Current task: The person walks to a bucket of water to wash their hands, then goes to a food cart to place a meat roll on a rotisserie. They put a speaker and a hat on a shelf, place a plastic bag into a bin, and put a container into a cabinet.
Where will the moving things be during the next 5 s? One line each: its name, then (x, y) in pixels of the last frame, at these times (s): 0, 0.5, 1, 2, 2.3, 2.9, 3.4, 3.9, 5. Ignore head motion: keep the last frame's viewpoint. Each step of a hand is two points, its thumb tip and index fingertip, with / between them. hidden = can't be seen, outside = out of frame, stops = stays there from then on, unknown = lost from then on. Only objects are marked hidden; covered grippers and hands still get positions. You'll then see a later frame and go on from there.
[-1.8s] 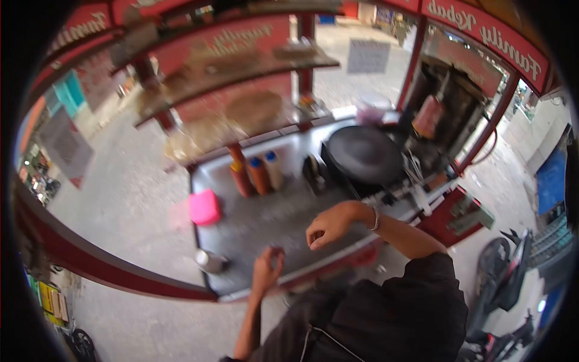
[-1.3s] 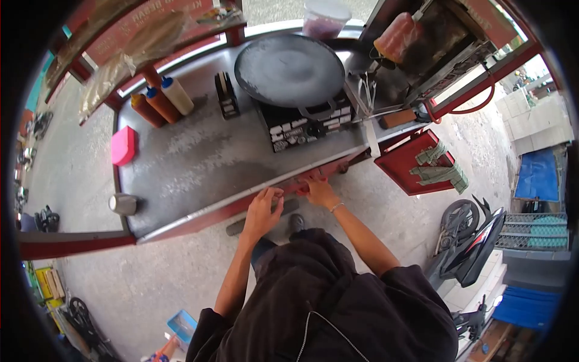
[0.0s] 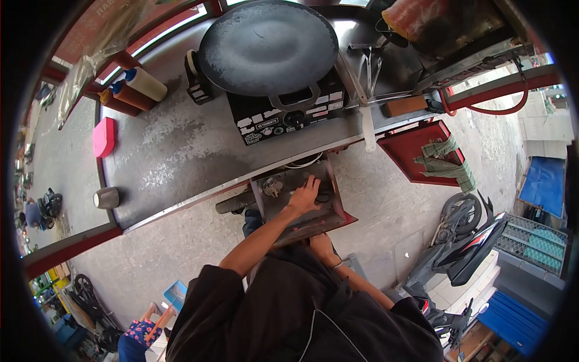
red metal cart drawer: (299, 203) (281, 176) hidden hidden hidden hidden (293, 178) (293, 178) hidden
small black speaker: (322, 192) (198, 225) (134, 211) hidden hidden hidden hidden hidden hidden
left hand: (319, 205)/(317, 181) (226, 228)/(185, 196) (147, 216)/(124, 192) (93, 210)/(71, 205) (131, 235)/(114, 223) (138, 229)/(121, 216) (273, 243)/(268, 230) (395, 250)/(393, 237) (471, 186)/(462, 176)
right hand: (303, 239)/(306, 232) (281, 191)/(285, 185) (142, 215)/(134, 190) unknown

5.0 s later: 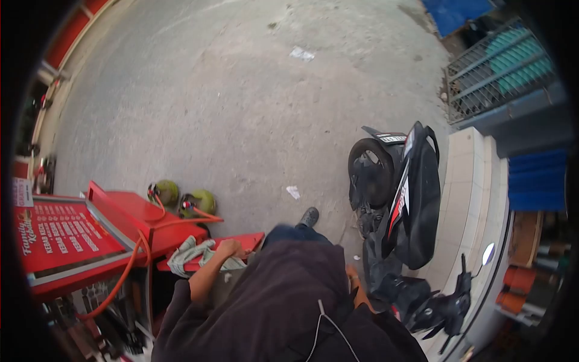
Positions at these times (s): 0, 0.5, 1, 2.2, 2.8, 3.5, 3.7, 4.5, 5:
left hand: (251, 251)/(237, 249) (279, 183)/(268, 192) (346, 9)/(343, 13) (426, 12)/(425, 13) (438, 22)/(435, 21) (477, 36)/(477, 37) (486, 38)/(486, 39) unknown
right hand: (340, 263)/(342, 266) (372, 133)/(369, 137) (388, 100)/(388, 106) (439, 49)/(439, 51) (463, 40)/(463, 41) (481, 50)/(481, 52) (488, 52)/(487, 52) unknown

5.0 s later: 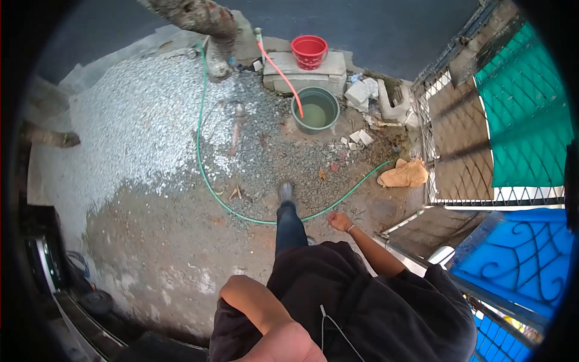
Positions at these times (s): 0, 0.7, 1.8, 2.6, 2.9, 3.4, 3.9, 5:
right hand: (330, 219)/(331, 222) (333, 186)/(336, 192) (346, 191)/(344, 192) (348, 198)/(347, 200) (364, 176)/(361, 177) (378, 126)/(373, 127) (406, 148)/(399, 158) (384, 149)/(375, 155)

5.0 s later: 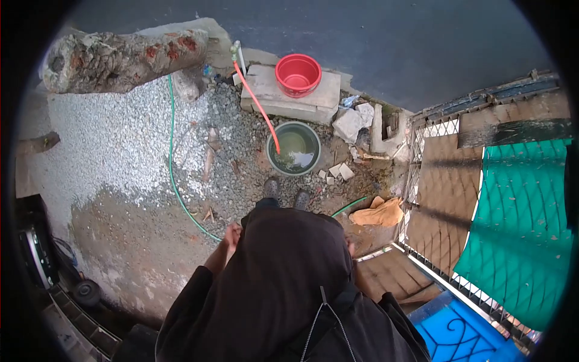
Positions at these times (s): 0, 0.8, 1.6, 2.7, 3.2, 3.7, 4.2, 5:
left hand: (234, 224)/(237, 228) (261, 206)/(263, 199) (225, 211)/(223, 218) (235, 196)/(232, 199) (244, 196)/(243, 199) (237, 199)/(235, 204) (242, 199)/(241, 204) (245, 204)/(244, 207)
right hand: (351, 234)/(341, 235) (327, 211)/(324, 214) (315, 221)/(316, 224) (313, 217)/(316, 218) (310, 214)/(313, 216) (310, 216)/(312, 217) (310, 216)/(314, 217) (311, 247)/(311, 248)

